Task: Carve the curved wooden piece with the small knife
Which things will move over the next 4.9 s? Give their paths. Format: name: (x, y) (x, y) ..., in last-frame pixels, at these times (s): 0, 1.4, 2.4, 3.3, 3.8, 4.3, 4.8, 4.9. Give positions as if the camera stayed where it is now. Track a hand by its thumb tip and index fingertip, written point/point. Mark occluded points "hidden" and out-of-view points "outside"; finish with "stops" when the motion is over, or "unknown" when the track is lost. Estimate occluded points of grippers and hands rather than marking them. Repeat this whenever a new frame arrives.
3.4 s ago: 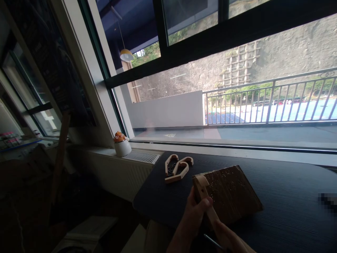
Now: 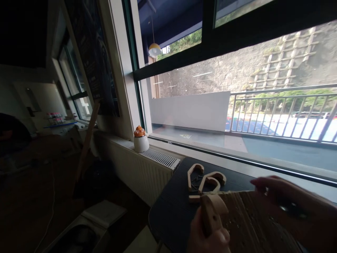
curved light wooden piece: (213, 216) outside outside outside outside outside outside outside
brown rectangular board: (250, 223) outside outside outside outside outside outside outside
thin dark-handled screwdriver: (282, 205) outside outside outside outside outside outside outside
left hand: (233, 233)/(218, 207) outside/(289, 247) outside/(283, 240) outside/(291, 252) outside/(289, 251) outside/(289, 245) outside/(285, 241) outside/(286, 242)
right hand: (271, 212)/(267, 197) outside outside unknown

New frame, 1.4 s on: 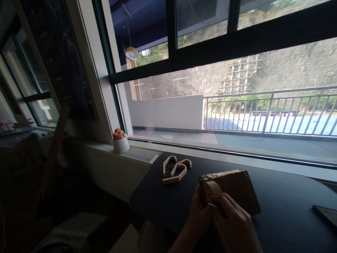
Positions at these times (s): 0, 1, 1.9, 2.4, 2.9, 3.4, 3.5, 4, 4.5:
curved light wooden piece: (213, 193) (214, 194) (216, 212) stops
thin dark-handled screwdriver: (219, 209) (226, 206) (233, 218) (238, 226) (238, 213) (237, 217) (238, 219) stops
right hand: (213, 204)/(213, 208) (212, 202)/(214, 200) unknown

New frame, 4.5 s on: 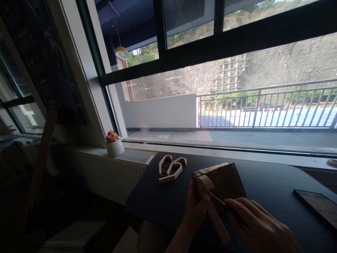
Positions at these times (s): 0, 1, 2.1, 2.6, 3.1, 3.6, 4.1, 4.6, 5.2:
thin dark-handled screwdriver: (229, 208) (229, 209) (229, 210) (229, 210) (229, 212) (224, 207) (224, 206) (217, 203) (226, 207)
right hand: (234, 215)/(225, 205) (234, 216)/(227, 204) (237, 217)/(226, 205) (238, 217)/(227, 206) (233, 217)/(224, 206) (232, 214)/(218, 208) (232, 215)/(220, 212) (223, 208)/(217, 212) (228, 212)/(222, 208)

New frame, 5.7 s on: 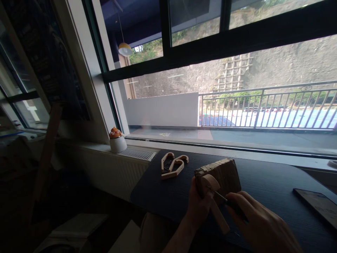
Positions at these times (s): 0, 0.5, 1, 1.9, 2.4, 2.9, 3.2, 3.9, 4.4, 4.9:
right hand: (233, 207)/(227, 205) (234, 208)/(226, 202) (236, 211)/(229, 204) (235, 210)/(228, 197) (236, 210)/(229, 196) (236, 211)/(227, 198) (235, 210)/(226, 195) (240, 211)/(228, 198) (242, 211)/(230, 201) (242, 210)/(228, 199)

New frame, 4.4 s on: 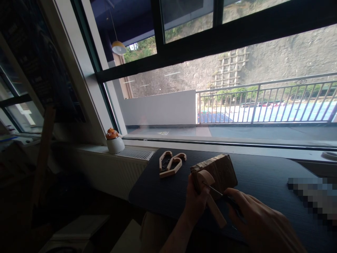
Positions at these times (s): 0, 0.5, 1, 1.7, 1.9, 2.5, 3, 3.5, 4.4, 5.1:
curved light wooden piece: (209, 196) (209, 196) (209, 196) (209, 196) (209, 196) (209, 196) (209, 196) (209, 196) (204, 181) (204, 182)
brown rectangular board: (217, 173) (218, 173) (218, 173) (218, 172) (218, 172) (218, 172) (218, 172) (218, 172) (212, 162) (212, 163)
thin dark-handled screwdriver: (227, 198) (228, 198) (228, 198) (225, 197) (226, 195) (226, 196) (225, 197) (225, 199) (220, 181) (219, 184)
left hand: (207, 186)/(201, 175) (207, 186)/(201, 174) (207, 186)/(201, 174) (207, 185)/(202, 174) (208, 185)/(201, 173) (207, 186)/(201, 174) (208, 186)/(200, 173) (207, 186)/(202, 174) (203, 173)/(198, 164) (203, 174)/(198, 164)
right hand: (237, 206)/(225, 196) (237, 205)/(224, 194) (235, 203)/(226, 190) (233, 204)/(222, 194) (238, 202)/(224, 192) (237, 205)/(227, 198) (233, 205)/(228, 206) (238, 208)/(231, 208) (225, 187)/(219, 177) (223, 189)/(218, 183)

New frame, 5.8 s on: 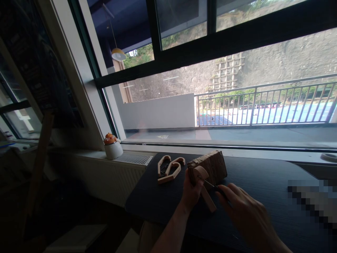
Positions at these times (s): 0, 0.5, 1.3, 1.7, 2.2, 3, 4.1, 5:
right hand: (221, 193)/(218, 191) (222, 194)/(216, 185) (220, 192)/(215, 185) (215, 194)/(215, 192) (220, 190)/(215, 185) stops

